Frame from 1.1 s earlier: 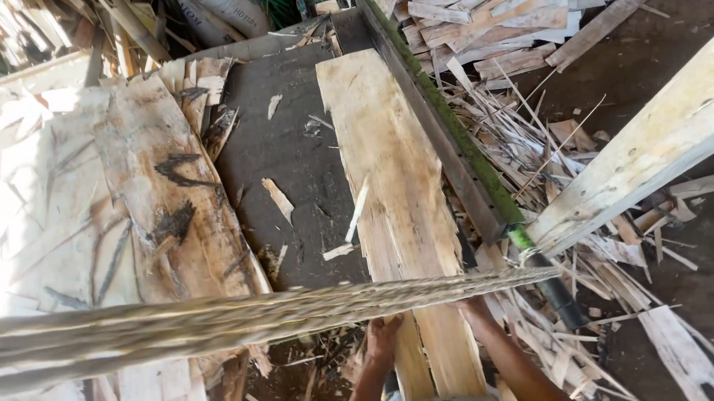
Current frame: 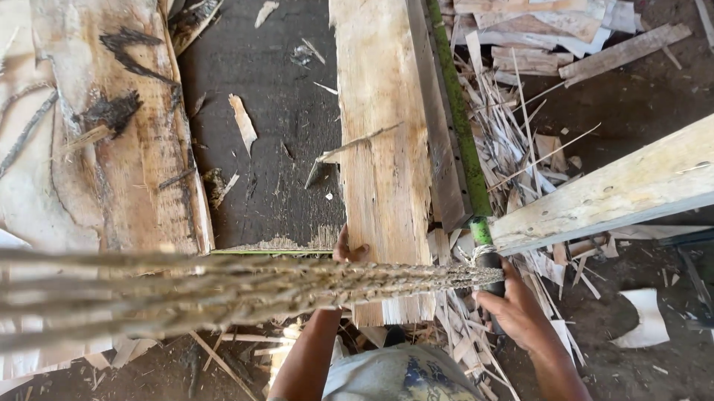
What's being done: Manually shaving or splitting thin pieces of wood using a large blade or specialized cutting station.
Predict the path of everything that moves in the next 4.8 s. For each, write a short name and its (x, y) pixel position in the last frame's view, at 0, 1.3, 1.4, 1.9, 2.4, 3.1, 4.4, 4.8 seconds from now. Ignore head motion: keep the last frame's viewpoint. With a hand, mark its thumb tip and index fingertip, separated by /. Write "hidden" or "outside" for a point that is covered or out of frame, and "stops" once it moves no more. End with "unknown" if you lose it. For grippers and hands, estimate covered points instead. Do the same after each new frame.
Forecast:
stack of pale wood veneer sheets: (382, 139) (375, 146) (378, 160) (367, 160) (377, 163) (374, 148) (371, 147) (374, 134)
green cutter blade lever with black handle: (457, 123) (428, 148) (432, 158) (462, 154) (458, 135) stops
long narrow wood offcut strip: hidden hidden hidden (426, 244) (427, 256) (417, 231) (428, 246) (440, 278)
left hand: (361, 243)/(348, 226) (367, 233)/(345, 211) (365, 235)/(344, 213) (356, 243)/(334, 221) (368, 234)/(345, 210) (416, 211)/(394, 191) (416, 208)/(398, 187) (402, 226)/(383, 201)
right hand: (474, 293)/(487, 259) (441, 295)/(453, 276) (441, 299)/(453, 278) (479, 294)/(476, 277) (431, 284)/(436, 276) (451, 252)/(442, 258) (469, 327)/(463, 328) (444, 306)/(440, 304)

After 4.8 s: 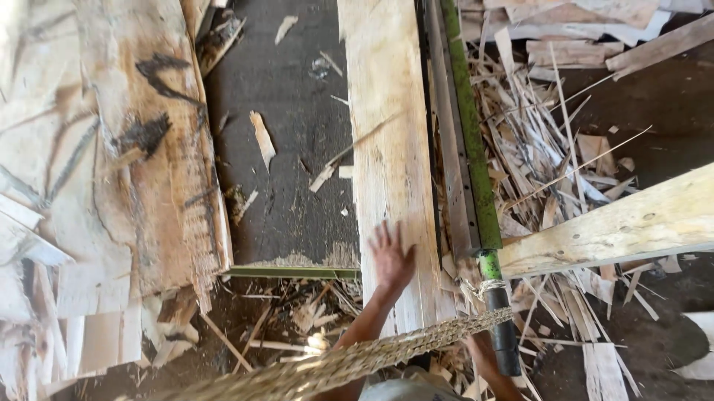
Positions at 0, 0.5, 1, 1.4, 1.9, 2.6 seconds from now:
stack of pale wood veneer sheets: (390, 150) (391, 148) (373, 151) (368, 148) (374, 171) (384, 178)
long narrow wood offcut strip: (457, 301) (458, 321) stops
left hand: (418, 245)/(399, 219) (365, 254)/(358, 245) (359, 262)/(362, 251) (321, 283)/(330, 271) (312, 286)/(329, 273) (348, 273)/(373, 262)
right hand: (464, 325)/(461, 321) (411, 293)/(429, 283) (359, 328)/(369, 312) (380, 313)/(397, 319) (452, 306)/(457, 303) (496, 327)/(504, 320)

